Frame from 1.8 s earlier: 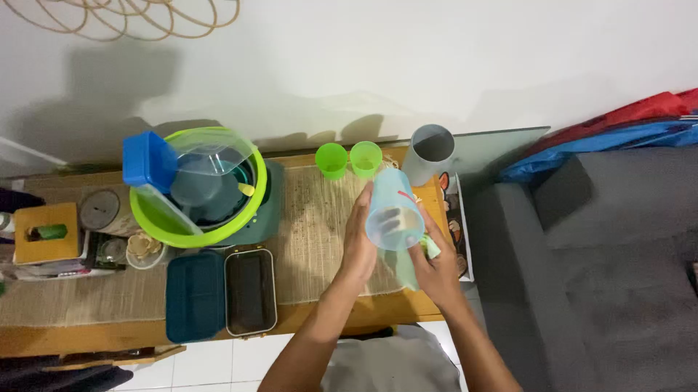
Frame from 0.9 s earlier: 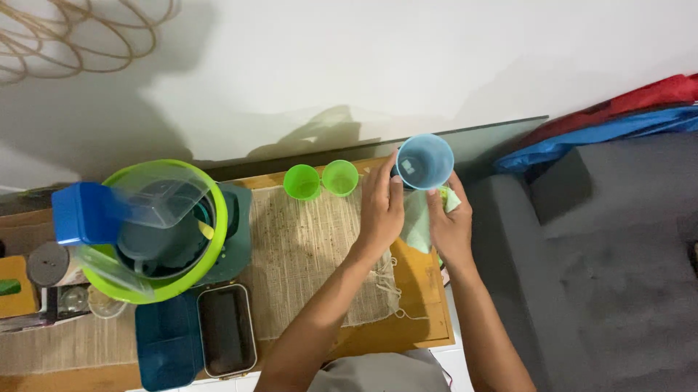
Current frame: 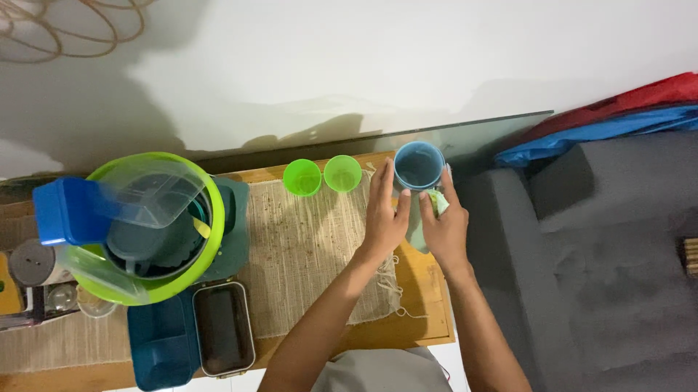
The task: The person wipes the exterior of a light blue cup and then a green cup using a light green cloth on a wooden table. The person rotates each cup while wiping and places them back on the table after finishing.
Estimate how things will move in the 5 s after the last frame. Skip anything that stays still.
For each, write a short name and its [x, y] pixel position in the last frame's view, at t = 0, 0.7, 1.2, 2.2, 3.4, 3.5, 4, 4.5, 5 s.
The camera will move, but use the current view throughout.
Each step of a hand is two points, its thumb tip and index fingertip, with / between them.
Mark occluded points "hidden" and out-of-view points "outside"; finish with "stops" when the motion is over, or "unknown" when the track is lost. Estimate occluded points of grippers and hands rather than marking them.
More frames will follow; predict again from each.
light blue translucent cup: [419, 166] [421, 180] stops
light green ribbed cup: [342, 174] [342, 174] [342, 174] [329, 245] [306, 263] [302, 269] [300, 261] [305, 254] [307, 265]
light green cloth: [423, 215] [396, 235] [356, 233] [355, 294] [322, 285] [316, 285] [316, 277] [311, 276] [318, 289]
left hand: [405, 192]/[392, 162] [372, 213]/[358, 185] [328, 228]/[311, 203] [343, 268]/[305, 224] [294, 287]/[292, 246] [298, 289]/[297, 250] [296, 283]/[309, 245] [300, 278]/[309, 239] [279, 279]/[288, 239]
right hand: [425, 190]/[447, 161] [392, 215]/[396, 190] [351, 209]/[352, 193] [353, 261]/[345, 251] [323, 291]/[331, 265] [315, 298]/[321, 273] [321, 285]/[315, 268] [320, 281]/[312, 262] [335, 283]/[323, 260]

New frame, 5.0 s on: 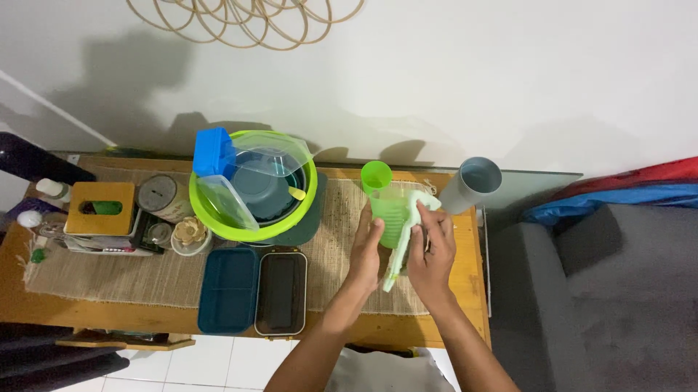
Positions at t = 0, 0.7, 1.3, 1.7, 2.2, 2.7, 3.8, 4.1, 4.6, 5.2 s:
left hand: [378, 215]/[375, 197] [398, 230]/[391, 209] [375, 230]/[371, 209] [385, 228]/[380, 206] [399, 232]/[384, 201] [389, 230]/[390, 210] [394, 233]/[387, 208] [379, 231]/[376, 209] [394, 233]/[386, 205] [380, 233]/[383, 211]
right hand: [422, 225]/[419, 202] [418, 233]/[414, 212] [417, 235]/[415, 214] [420, 236]/[417, 213] [411, 240]/[407, 218] [421, 235]/[418, 211] [409, 236]/[412, 217] [422, 232]/[421, 212] [416, 233]/[414, 215] [424, 227]/[419, 209]

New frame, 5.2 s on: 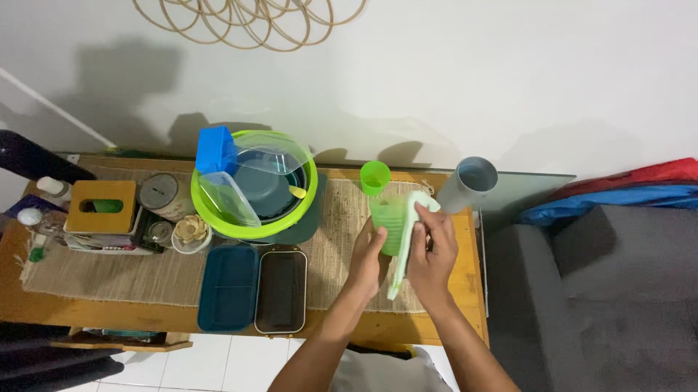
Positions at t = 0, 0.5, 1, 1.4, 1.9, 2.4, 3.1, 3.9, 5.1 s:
light green cloth: [409, 230] [410, 229] [409, 229] [408, 229] [406, 227] [407, 226] [413, 227] [411, 256] [398, 224]
left hand: [379, 228]/[382, 207] [382, 223]/[378, 203] [383, 220]/[379, 201] [383, 222]/[383, 204] [392, 223]/[384, 202] [396, 223]/[393, 203] [380, 222]/[386, 202] [387, 218]/[380, 196] [394, 237]/[384, 197]
right hand: [423, 221]/[418, 202] [426, 221]/[419, 202] [424, 223]/[419, 203] [425, 222]/[419, 201] [423, 224]/[417, 205] [423, 224]/[418, 204] [428, 223]/[424, 201] [425, 222]/[420, 200] [406, 236]/[402, 219]

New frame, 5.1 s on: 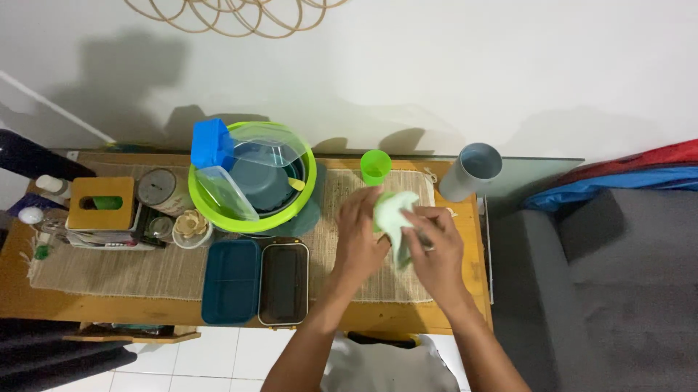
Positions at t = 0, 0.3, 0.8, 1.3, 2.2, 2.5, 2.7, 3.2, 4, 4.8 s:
light green ribbed cup: [383, 218] [383, 227] [379, 220] [382, 220] [389, 224] [391, 211] [387, 223] [383, 223] [388, 234] [383, 232]
light green cloth: [397, 217] [394, 211] [397, 214] [399, 213] [402, 233] [387, 234] [404, 229] [398, 234] [401, 238] [390, 238]
left hand: [394, 229]/[382, 190] [399, 231]/[383, 197] [397, 228]/[377, 194] [401, 231]/[377, 194] [404, 234]/[385, 199] [407, 232]/[386, 199] [403, 233]/[382, 199] [400, 236]/[380, 202] [404, 244]/[387, 208] [404, 242]/[386, 206]
right hand: [405, 229]/[401, 212] [410, 217]/[400, 204] [413, 227]/[400, 206] [415, 227]/[404, 203] [417, 221]/[402, 206] [399, 233]/[379, 224] [414, 221]/[397, 210] [407, 231]/[388, 222] [412, 227]/[395, 216] [396, 230]/[377, 222]

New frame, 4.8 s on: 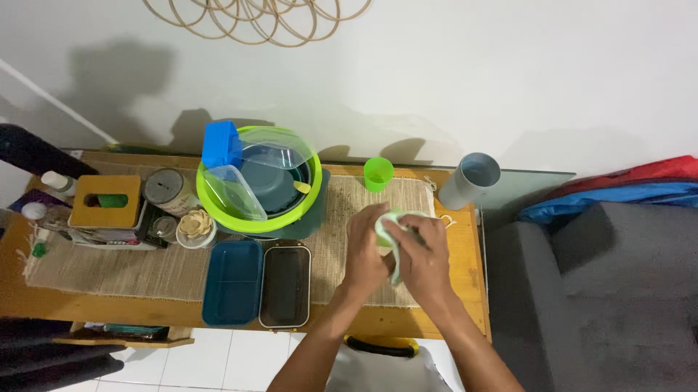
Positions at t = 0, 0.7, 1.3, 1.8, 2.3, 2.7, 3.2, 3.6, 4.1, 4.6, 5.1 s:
light green ribbed cup: [385, 233] [386, 222] [388, 216] [389, 220] [387, 228] [384, 224] [386, 226] [384, 223] [388, 225] [390, 213] [387, 213]
light green cloth: [393, 237] [400, 230] [390, 232] [392, 231] [397, 233] [394, 229] [397, 233] [395, 232] [403, 232] [414, 237] [392, 259]
left hand: [405, 243]/[389, 207] [404, 232]/[385, 198] [401, 234]/[385, 195] [406, 234]/[390, 200] [404, 235]/[391, 200] [405, 233]/[387, 197] [405, 229]/[390, 199] [407, 230]/[392, 197] [404, 233]/[391, 198] [402, 237]/[369, 195] [395, 226]/[362, 190]
right hand: [398, 230]/[381, 221] [414, 226]/[394, 215] [404, 231]/[384, 223] [404, 226]/[384, 216] [409, 220]/[390, 213] [407, 224]/[386, 216] [411, 219]/[390, 211] [407, 222]/[388, 212] [414, 217]/[396, 207] [422, 213]/[425, 197] [411, 239]/[398, 218]

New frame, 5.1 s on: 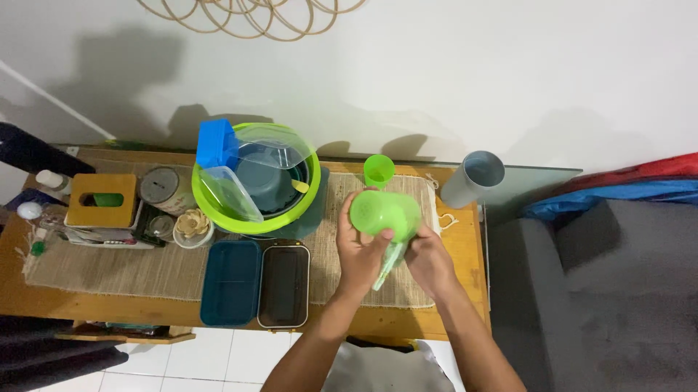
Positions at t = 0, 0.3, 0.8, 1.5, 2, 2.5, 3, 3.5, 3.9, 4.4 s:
light green ribbed cup: [385, 216] [387, 219] [394, 225] [396, 220] stops
light green cloth: [390, 261] [396, 273] [427, 269] [399, 250] [399, 251] [387, 270] [389, 263] [390, 275] stops
left hand: [393, 230]/[359, 191] [384, 228]/[363, 194] [385, 234]/[372, 194] [392, 223]/[370, 187] [395, 232]/[380, 193] [389, 220]/[376, 190] [391, 224]/[375, 189] [389, 227]/[372, 187] [389, 223]/[376, 186] [390, 218]/[377, 184]
right hand: [410, 242]/[396, 219] [402, 255]/[393, 234] [424, 253]/[410, 229] [387, 252]/[381, 238] [384, 249]/[382, 235] [381, 250]/[380, 234] [379, 247]/[377, 231] [382, 250]/[381, 234] [382, 250]/[382, 237] [380, 242]/[382, 225]

